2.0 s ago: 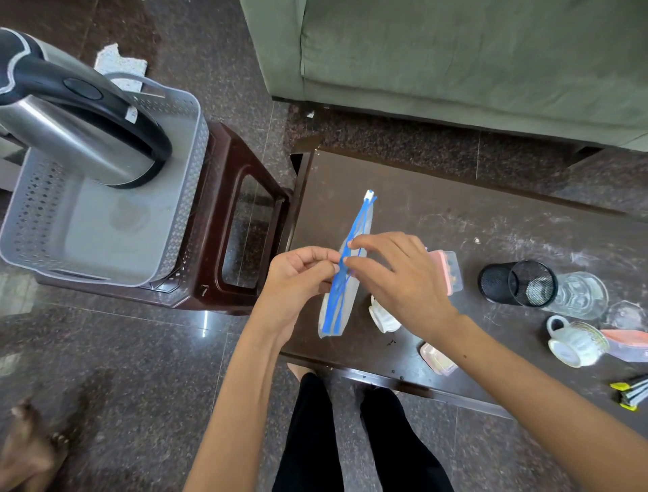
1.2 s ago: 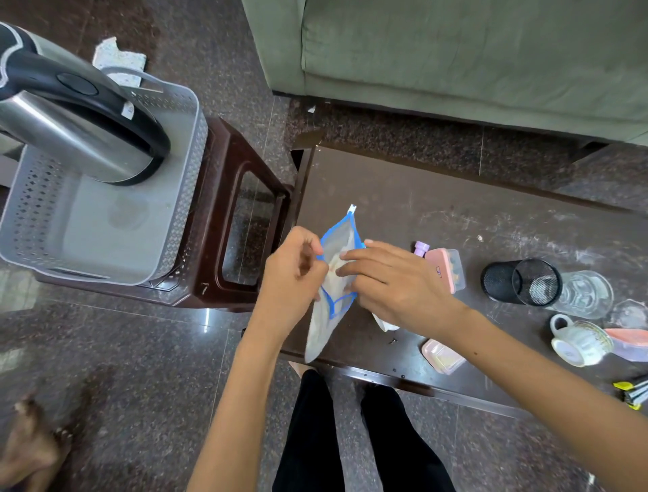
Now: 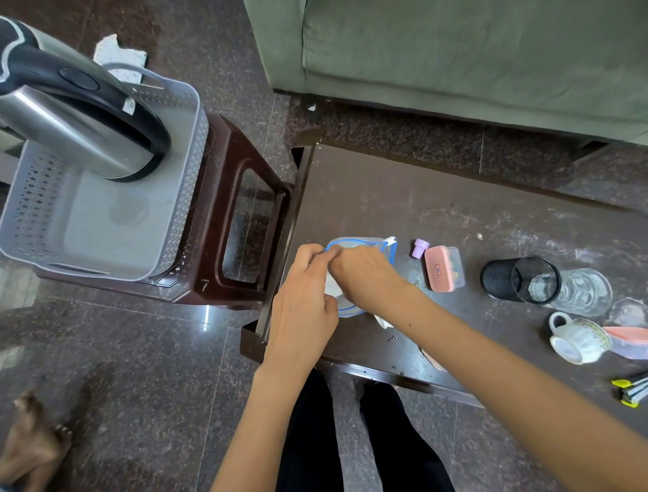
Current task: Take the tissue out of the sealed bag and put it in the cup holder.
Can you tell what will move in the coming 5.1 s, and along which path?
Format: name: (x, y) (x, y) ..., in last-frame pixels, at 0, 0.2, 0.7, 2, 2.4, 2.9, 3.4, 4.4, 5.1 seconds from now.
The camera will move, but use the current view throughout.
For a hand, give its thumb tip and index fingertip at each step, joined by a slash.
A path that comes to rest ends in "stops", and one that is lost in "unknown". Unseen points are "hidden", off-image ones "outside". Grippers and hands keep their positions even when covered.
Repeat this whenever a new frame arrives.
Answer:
clear zip bag with blue seal: (349, 279) (343, 279) (343, 272) (351, 270) (350, 285) (354, 296) (330, 304) (324, 248) (324, 248)
white tissue: (333, 285) (328, 276) (355, 261) (374, 244) (323, 252) (332, 254) (402, 272) (441, 254) (418, 266)
left hand: (318, 298)/(335, 250) (312, 295)/(324, 252) (309, 289)/(315, 253) (325, 267)/(323, 244) (330, 266)/(335, 264) (340, 271)/(343, 280) (291, 268)/(293, 269) (408, 279)/(395, 237) (425, 276)/(431, 266)
right hand: (356, 269)/(340, 276) (359, 266)/(339, 269) (390, 256)/(386, 269) (365, 263)/(366, 270) (335, 268)/(335, 264) (337, 266)/(338, 268) (387, 275)/(396, 278) (459, 265)/(453, 253) (427, 295)/(435, 275)

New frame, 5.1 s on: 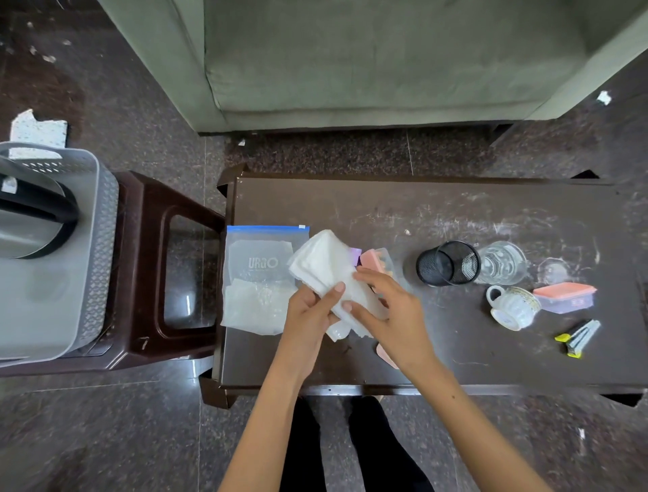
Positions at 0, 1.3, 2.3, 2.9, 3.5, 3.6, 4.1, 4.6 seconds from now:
white tissue: (332, 276) (350, 304) (358, 326) (379, 311) (453, 291) (487, 282) (468, 266) (469, 263)
left hand: (339, 285)/(346, 273) (290, 285)/(313, 289) (314, 301)/(324, 316) (359, 305)/(356, 287) (375, 280)/(379, 271) (396, 277)/(399, 267) (431, 275)/(439, 267) (429, 277)/(438, 271)
right hand: (343, 303)/(351, 281) (363, 314)/(365, 292) (403, 288)/(381, 309) (399, 314)/(396, 289) (477, 295)/(470, 288) (507, 285)/(498, 277) (494, 265)/(478, 262) (482, 261)/(490, 245)

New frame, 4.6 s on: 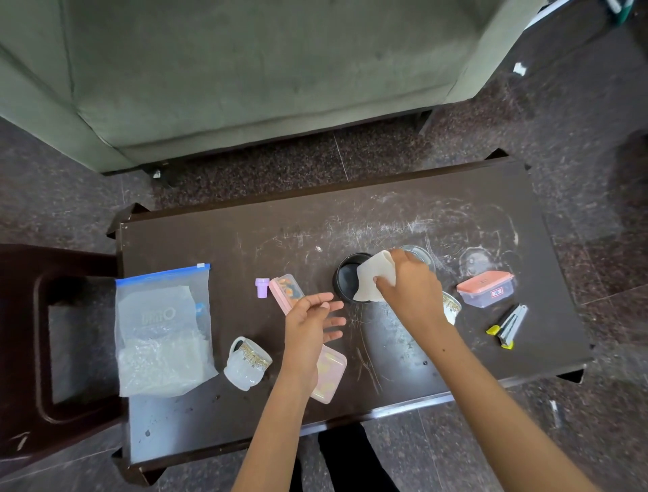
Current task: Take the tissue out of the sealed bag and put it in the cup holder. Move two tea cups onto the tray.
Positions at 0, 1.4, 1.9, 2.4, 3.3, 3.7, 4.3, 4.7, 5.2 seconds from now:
white tea cup with gold trim: (451, 307) (429, 317) (356, 347) (225, 364) (139, 390) outside outside outside outside
white tea cup with gold trim: (247, 364) (247, 364) (247, 364) (247, 364) (169, 381) outside outside outside outside
left hand: (324, 305)/(332, 296) (397, 335)/(402, 330) (346, 345)/(334, 337) (185, 375)/(191, 386) (60, 410)/(87, 418) outside outside outside outside
right hand: (382, 274)/(390, 254) (435, 340)/(447, 305) (359, 369)/(356, 332) (246, 383)/(267, 336) (168, 390)/(177, 367) outside outside outside outside

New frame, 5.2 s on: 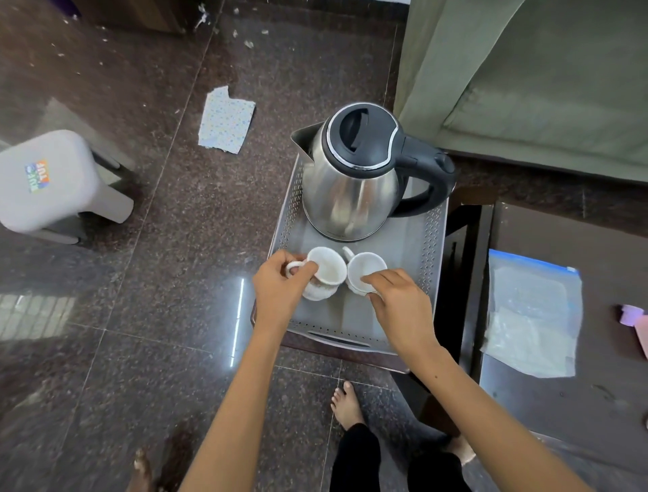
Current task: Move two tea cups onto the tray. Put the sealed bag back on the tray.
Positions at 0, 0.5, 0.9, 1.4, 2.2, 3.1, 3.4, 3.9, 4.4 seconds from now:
white tea cup with gold trim: (322, 272) (317, 280) (313, 267) (310, 263) (305, 259) stops
white tea cup with gold trim: (366, 273) (367, 274) (367, 273) (365, 274) (353, 271) stops
left hand: (319, 263)/(303, 275) (317, 269)/(328, 253) (316, 273)/(308, 241) (324, 279)/(293, 251) (312, 275)/(284, 247) (311, 277)/(290, 247) (334, 282)/(324, 256) (521, 336)/(522, 316) (515, 335)/(510, 322)
right hand: (377, 305)/(366, 289) (380, 302)/(372, 294) (373, 299)/(368, 290) (361, 295)/(379, 255) (337, 282)/(367, 261) (332, 286)/(369, 261) (361, 293)/(382, 269) (552, 340)/(555, 331) (562, 329)/(568, 330)

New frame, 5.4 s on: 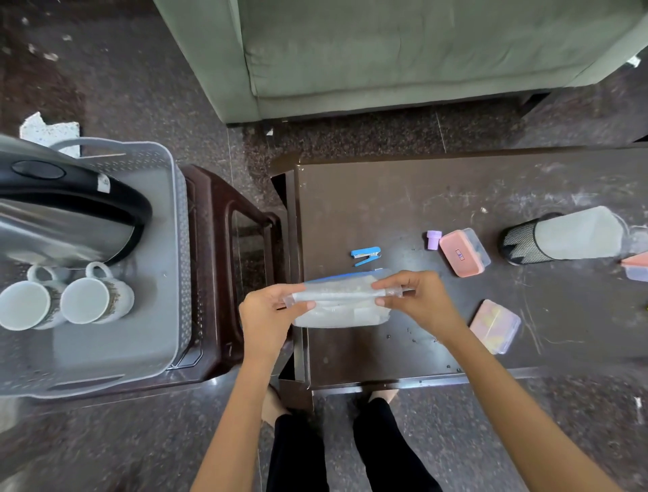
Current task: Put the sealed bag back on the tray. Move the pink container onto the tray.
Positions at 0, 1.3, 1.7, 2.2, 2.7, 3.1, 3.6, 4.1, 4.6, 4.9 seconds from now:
clear zip bag with blue seal: (342, 301) (230, 233) (154, 224) (155, 223) (155, 196) (158, 197) (162, 209) stops
small pink-lidded container: (465, 252) (465, 252) (465, 252) (465, 252) (465, 252) (465, 252) (465, 252) (465, 252) (455, 291) (443, 308)
left hand: (312, 302)/(305, 287) (172, 275)/(169, 255) (139, 279)/(122, 251) (159, 271)/(146, 249) (162, 244)/(151, 218) (156, 242)/(145, 221) (274, 277)/(280, 263) (430, 305)/(435, 296) (468, 284)/(464, 283) (455, 299)/(444, 295)
right hand: (375, 301)/(373, 286) (219, 223)/(217, 202) (142, 217)/(147, 198) (154, 206)/(157, 220) (158, 182)/(156, 196) (152, 174)/(161, 194) (330, 265)/(322, 267) (476, 285)/(484, 273) (481, 294)/(473, 278) (492, 326)/(501, 295)

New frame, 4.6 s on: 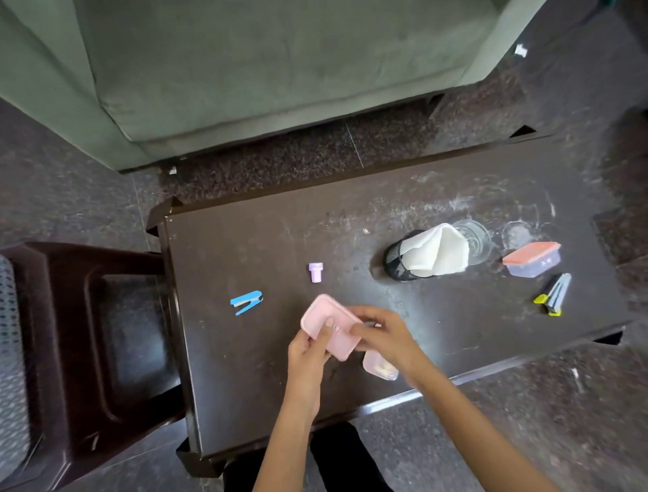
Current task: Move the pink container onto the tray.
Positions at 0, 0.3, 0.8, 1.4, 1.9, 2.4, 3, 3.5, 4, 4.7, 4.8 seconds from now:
small pink-lidded container: (332, 327) (326, 345) (300, 366) (82, 421) outside outside outside outside outside outside outside
small pink-lidded container: (381, 364) (385, 350) (376, 339) (170, 387) outside outside outside outside outside outside outside
left hand: (332, 323)/(335, 318) (326, 339)/(322, 333) (299, 359)/(298, 352) (56, 427)/(67, 415) outside outside outside outside outside outside outside
right hand: (349, 329)/(342, 312) (369, 359)/(382, 321) (379, 338)/(372, 321) (174, 393)/(163, 367) outside outside outside outside outside outside outside

